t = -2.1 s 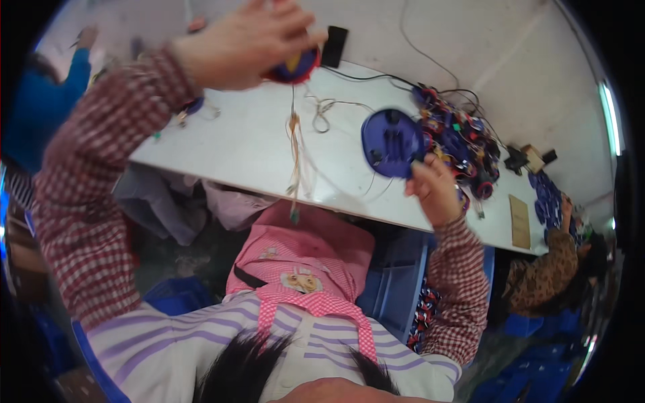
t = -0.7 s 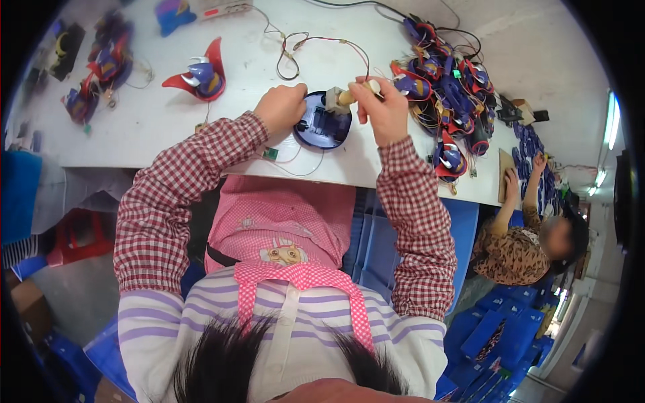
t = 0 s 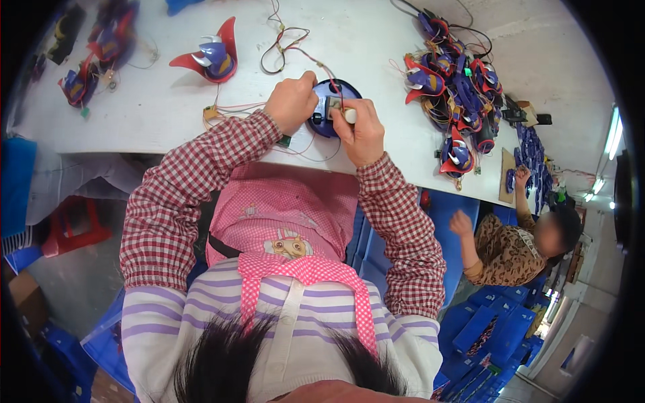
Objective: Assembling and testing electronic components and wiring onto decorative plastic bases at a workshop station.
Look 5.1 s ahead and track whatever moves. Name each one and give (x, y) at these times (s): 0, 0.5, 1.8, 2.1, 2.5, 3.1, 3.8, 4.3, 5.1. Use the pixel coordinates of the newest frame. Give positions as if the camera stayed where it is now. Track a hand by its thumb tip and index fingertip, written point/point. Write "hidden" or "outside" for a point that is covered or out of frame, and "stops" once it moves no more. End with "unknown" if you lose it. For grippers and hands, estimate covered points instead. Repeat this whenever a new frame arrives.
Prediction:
wire harness with small circuit boards: (222, 112) (265, 136) (239, 117) (238, 118) (237, 117) (231, 119) (227, 121) (216, 129) (226, 133)
left hand: (310, 94)/(309, 85) (277, 110)/(279, 98) (201, 113)/(210, 99) (203, 111)/(209, 98) (201, 109)/(207, 98) (211, 180)/(202, 162) (217, 189)/(226, 178) (239, 163)/(247, 162) (251, 167)/(251, 169)
right hand: (334, 112)/(343, 104) (347, 121)/(355, 110) (283, 118)/(273, 112) (282, 122)/(274, 115) (278, 128)/(273, 119) (277, 126)/(270, 118) (275, 125)/(270, 114) (265, 148)/(258, 134) (264, 175)/(260, 166)

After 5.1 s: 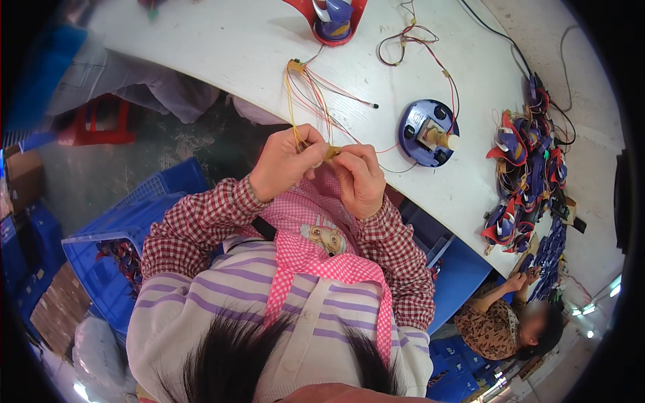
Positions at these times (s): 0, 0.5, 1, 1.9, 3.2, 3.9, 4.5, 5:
wire harness with small circuit boards: (314, 103) (314, 102) (329, 139) (324, 140) (316, 109) (318, 107) stops
left hand: (324, 150)/(323, 151) (324, 156)/(322, 159) (339, 169)/(337, 170) (329, 159)/(328, 160) (321, 151)/(319, 156) (325, 151)/(325, 157) stops
right hand: (333, 164)/(335, 154) (341, 159)/(338, 145) (321, 81)/(319, 58) (325, 68)/(320, 55) (337, 171)/(338, 161) (342, 171)/(345, 162) stops

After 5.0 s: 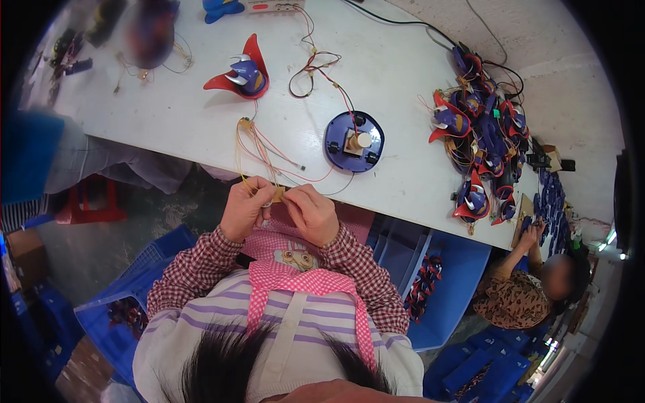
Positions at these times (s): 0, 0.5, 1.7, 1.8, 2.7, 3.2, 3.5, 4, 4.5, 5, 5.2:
purple horned toy head with red collar: (245, 75) (245, 75) (245, 75) (245, 75) (260, 69) (314, 97) (356, 135) (132, 105) (126, 64) (164, 33) hidden
round purple plastic base: (354, 142) (354, 142) (356, 142) (357, 143) (345, 156) (345, 156) (345, 156) (149, 110) (121, 76) hidden hidden
wire harness with small circuit boards: (260, 153) (260, 155) (247, 141) (247, 141) (266, 123) (321, 153) hidden hidden hidden hidden hidden
power test probe with wooden handle: (358, 142) (358, 142) (407, 117) (410, 116) (385, 122) stops
left hand: (272, 189)/(274, 194) (270, 189)/(273, 195) (353, 167)/(346, 107) (347, 169)/(340, 111) (280, 84)/(255, 71) (324, 118)/(327, 98) (349, 150)/(344, 122) (152, 117)/(144, 96) (111, 81)/(112, 67) (170, 65)/(171, 46) (392, 43)/(395, 34)
right hand: (290, 202)/(286, 194) (289, 204)/(285, 195) (399, 115)/(407, 111) (401, 114)/(409, 110) (260, 128)/(266, 119) (369, 116)/(375, 118) (379, 135)/(386, 131) (273, 122)/(277, 108) (323, 178)/(327, 172) (433, 192)/(436, 185) (479, 131)/(477, 127)

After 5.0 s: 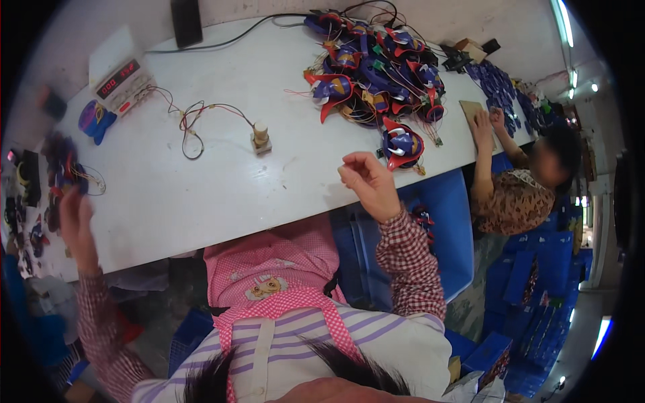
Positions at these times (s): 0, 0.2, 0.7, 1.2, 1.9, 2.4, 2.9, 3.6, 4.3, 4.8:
power test probe with wooden handle: (261, 139) (261, 139) (261, 139) (261, 139) (261, 139) (261, 139) (261, 139) (261, 139) (261, 139) (266, 127)
purple horned toy head with red collar: hidden hidden (336, 26) (306, 12) (250, 16) outside (45, 103) (130, 177) (126, 182) (126, 182)
round purple plastic base: hidden hidden hidden (326, 27) outside outside (394, 82) (265, 187) (242, 182) (242, 183)
wire harness with green board and speaker: hidden hidden hidden (327, 44) (280, 31) outside (129, 214) (148, 229) (141, 230) (141, 230)
left hand: (86, 201)/(80, 185) (223, 71)/(224, 59) (345, 29)/(325, 15) (317, 24)/outside (265, 31)/(242, 19) outside (67, 155)/(39, 99) (144, 191)/(120, 174) (175, 227)/(160, 211) (223, 178)/(215, 179)
right hand: (347, 170)/(347, 162) (359, 84)/(356, 81) (335, 34)/(336, 32) (349, 22)/(354, 25) outside outside (410, 65)/(396, 41) (277, 194)/(273, 185) (279, 190)/(284, 167) (263, 131)/(266, 121)

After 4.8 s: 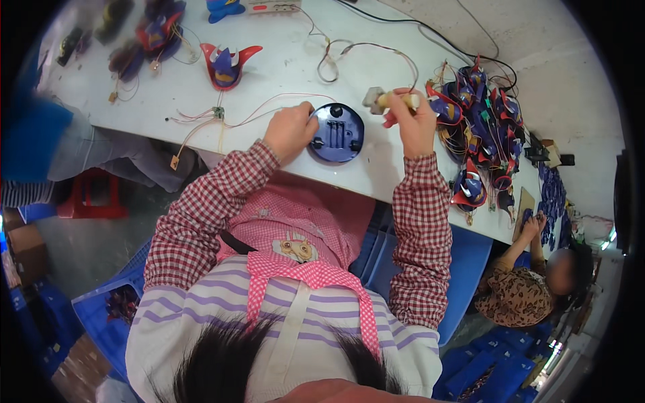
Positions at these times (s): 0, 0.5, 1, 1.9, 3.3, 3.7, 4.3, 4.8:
wire harness with small circuit boards: hidden hidden hidden hidden (227, 127) (240, 121) (249, 119) (251, 116)
power test probe with wooden handle: (388, 101) (347, 132) (343, 133) stops
wire harness with green board and speaker: (216, 114) (216, 114) (216, 114) (220, 117) (230, 116) (241, 111) (249, 109) (251, 107)
left hand: (319, 119)/(308, 116) (320, 116)/(310, 115) (322, 115)/(312, 116) (222, 108)/(226, 98) (208, 170)/(217, 167) (231, 167)/(234, 167) (237, 166)/(240, 166) (243, 164)/(246, 164)
right hand: (384, 102)/(388, 97) (346, 137)/(352, 125) (341, 141)/(345, 127) (291, 194)/(296, 173) (251, 179)/(245, 178) (245, 178)/(242, 169) (274, 173)/(273, 161) (262, 178)/(261, 168)

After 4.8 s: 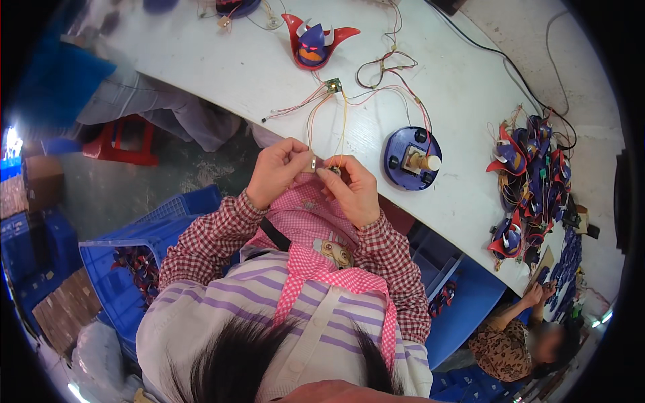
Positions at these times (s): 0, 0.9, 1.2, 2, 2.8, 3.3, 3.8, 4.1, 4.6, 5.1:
power test probe with wooden handle: (420, 161) (420, 161) (420, 161) (420, 161) (422, 159) (470, 146) (467, 133) stops
purple horned toy head with red collar: (313, 44) (313, 44) (313, 44) (313, 44) (313, 44) (313, 44) (313, 44) (329, 40) (378, 90) (418, 151)
round purple plastic base: (412, 158) (412, 158) (412, 158) (412, 158) (413, 157) (413, 159) (408, 158) (408, 158) (408, 158) (410, 174)
wire harness with green board and speaker: (331, 98) (340, 93) (342, 92) (343, 89) (354, 80) (354, 80) (354, 80) (356, 84) (399, 127) (364, 171)
left hand: (307, 156)/(309, 156) (313, 151)/(313, 152) (318, 152)/(317, 153) (319, 144)/(321, 147) (403, 186)/(413, 123) (399, 184)/(403, 128) (315, 59)/(282, 43) (341, 54)/(306, 38) (372, 108)/(379, 79) (398, 160)/(411, 124)
right hand: (324, 176)/(325, 165) (330, 173)/(331, 165) (329, 168)/(331, 160) (326, 160)/(328, 149) (407, 163)/(424, 145) (467, 141)/(472, 139) (438, 135)/(453, 120) (369, 81)/(375, 67) (413, 137)/(412, 129) (429, 158)/(444, 145)

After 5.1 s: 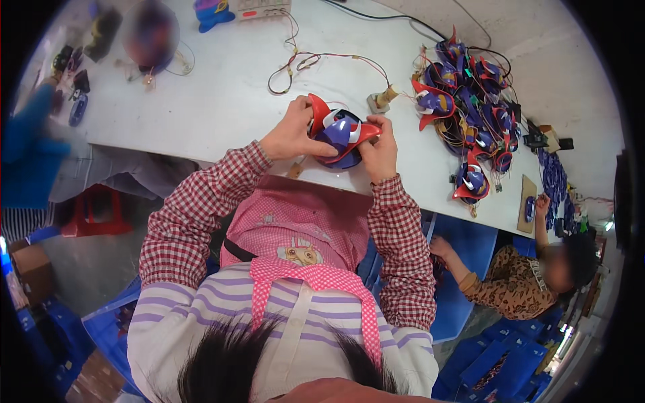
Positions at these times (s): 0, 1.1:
purple horned toy head with red collar: (341, 134) (133, 67)
round purple plastic base: (343, 157) (124, 82)
left hand: (326, 149)/(327, 113) (106, 101)/(111, 75)
right hand: (357, 137)/(366, 120) (310, 151)/(314, 141)

